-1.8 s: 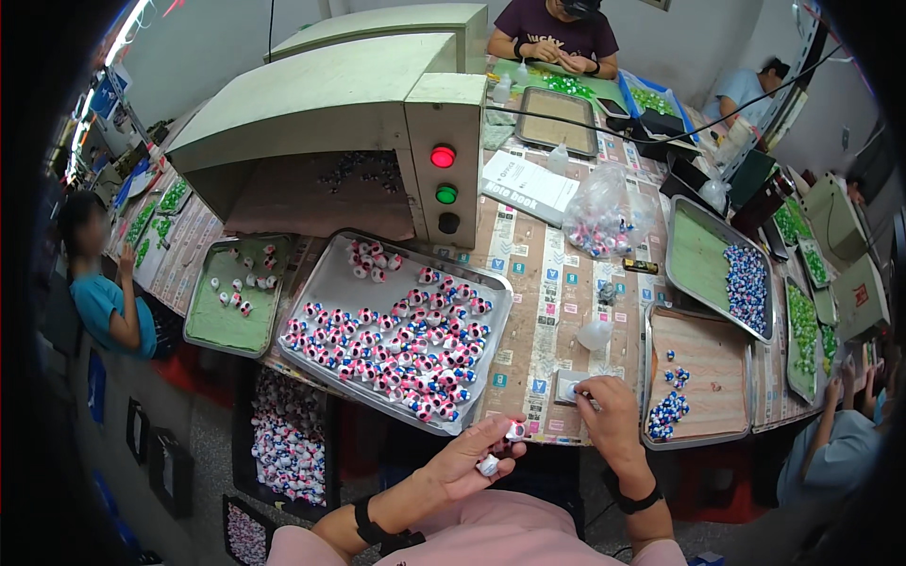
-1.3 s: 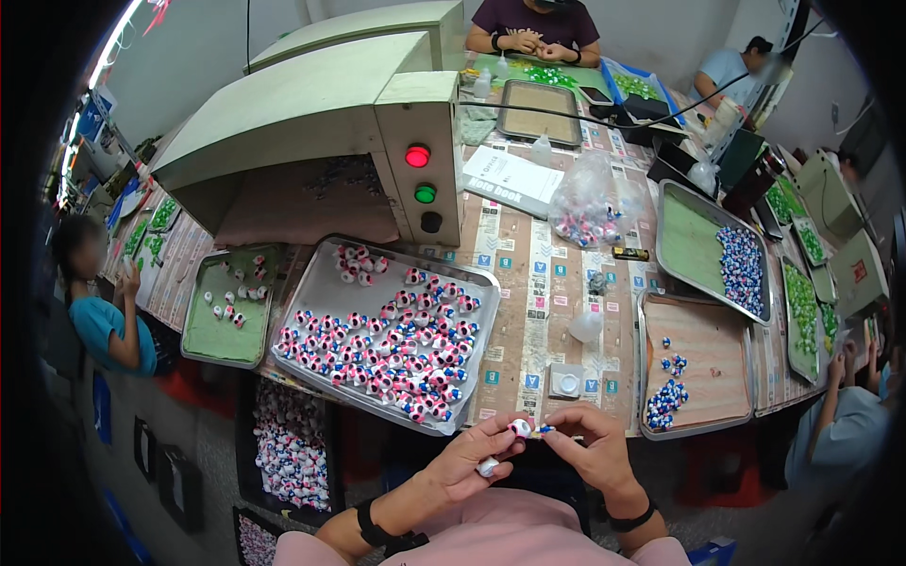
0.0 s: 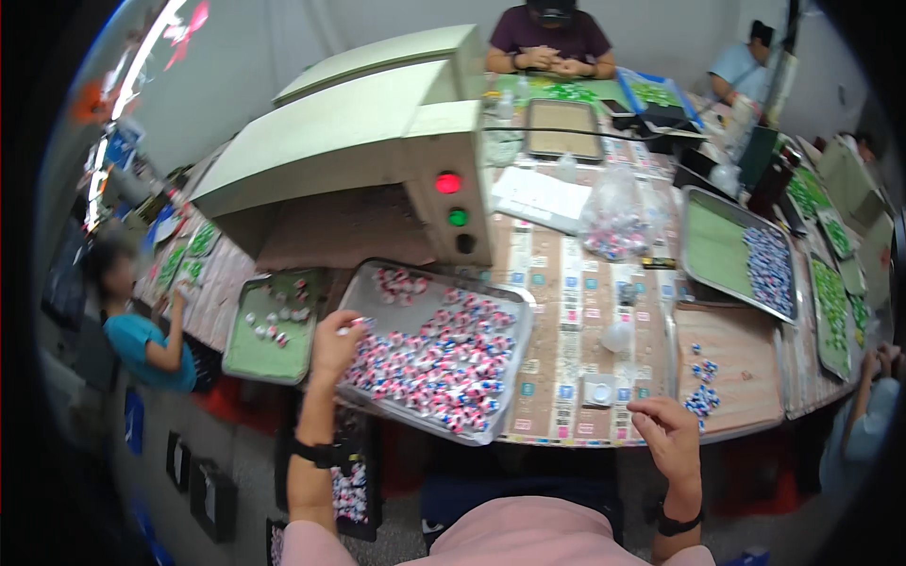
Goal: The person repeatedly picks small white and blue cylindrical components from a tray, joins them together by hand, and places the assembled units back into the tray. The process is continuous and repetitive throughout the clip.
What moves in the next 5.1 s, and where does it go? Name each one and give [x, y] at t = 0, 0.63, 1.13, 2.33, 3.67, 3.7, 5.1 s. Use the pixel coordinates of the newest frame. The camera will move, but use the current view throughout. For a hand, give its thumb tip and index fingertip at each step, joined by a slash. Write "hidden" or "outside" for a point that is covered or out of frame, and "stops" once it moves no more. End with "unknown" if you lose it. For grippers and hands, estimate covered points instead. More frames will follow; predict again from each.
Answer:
white and pink toy body: [344, 331] [370, 396] [501, 462] [519, 476] [391, 349] [381, 343] [536, 423]
white and pink toy body: hidden [386, 366] [518, 433] [552, 436] [411, 335] [399, 331] hidden
small blue and white part: hidden [691, 350] [664, 384] [591, 414] [423, 337] [412, 332] hidden
left hand: [363, 328]/[359, 319] [384, 366]/[385, 352] [514, 417]/[544, 417] [537, 436]/[555, 428] [419, 341]/[416, 333] [407, 338]/[403, 329] [532, 422]/[554, 406]
right hand: [637, 417]/[636, 404] [694, 357]/[693, 343] [666, 388]/[662, 381] [596, 420]/[594, 406] [609, 433]/[609, 417] [614, 430]/[614, 416] [636, 412]/[634, 399]

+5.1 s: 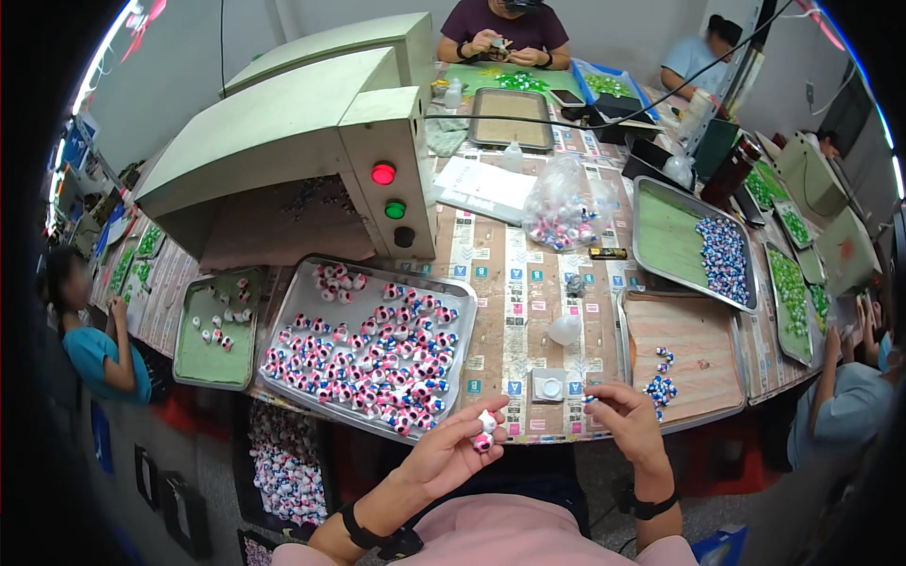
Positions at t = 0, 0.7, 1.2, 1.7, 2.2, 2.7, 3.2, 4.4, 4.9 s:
white and pink toy body: [487, 422] [490, 432] [507, 431] [506, 438] [476, 418] [328, 322] hidden hidden hidden
white and pink toy body: [483, 441] [479, 453] hidden hidden hidden hidden [297, 345] [486, 438] [496, 435]
small blue and white part: [589, 399] [557, 388] [533, 422] [518, 437] [489, 416] hidden hidden hidden hidden
small blue and white part: hidden hidden hidden hidden hidden hidden [661, 352] [559, 388] [550, 393]
left hand: [483, 421]/[505, 403] [485, 436]/[497, 418] [495, 436]/[508, 420] [502, 447]/[507, 430] [474, 425]/[478, 405] [334, 325]/[327, 317] [319, 344]/[315, 325] [475, 440]/[489, 419] [486, 439]/[498, 421]
right hand: [591, 406]/[588, 393] [560, 392]/[559, 384] [540, 427]/[539, 414] [524, 442]/[522, 430] [526, 432]/[521, 417] [585, 419]/[581, 409] [673, 360]/[673, 351] [564, 393]/[563, 382] [558, 399]/[556, 389]

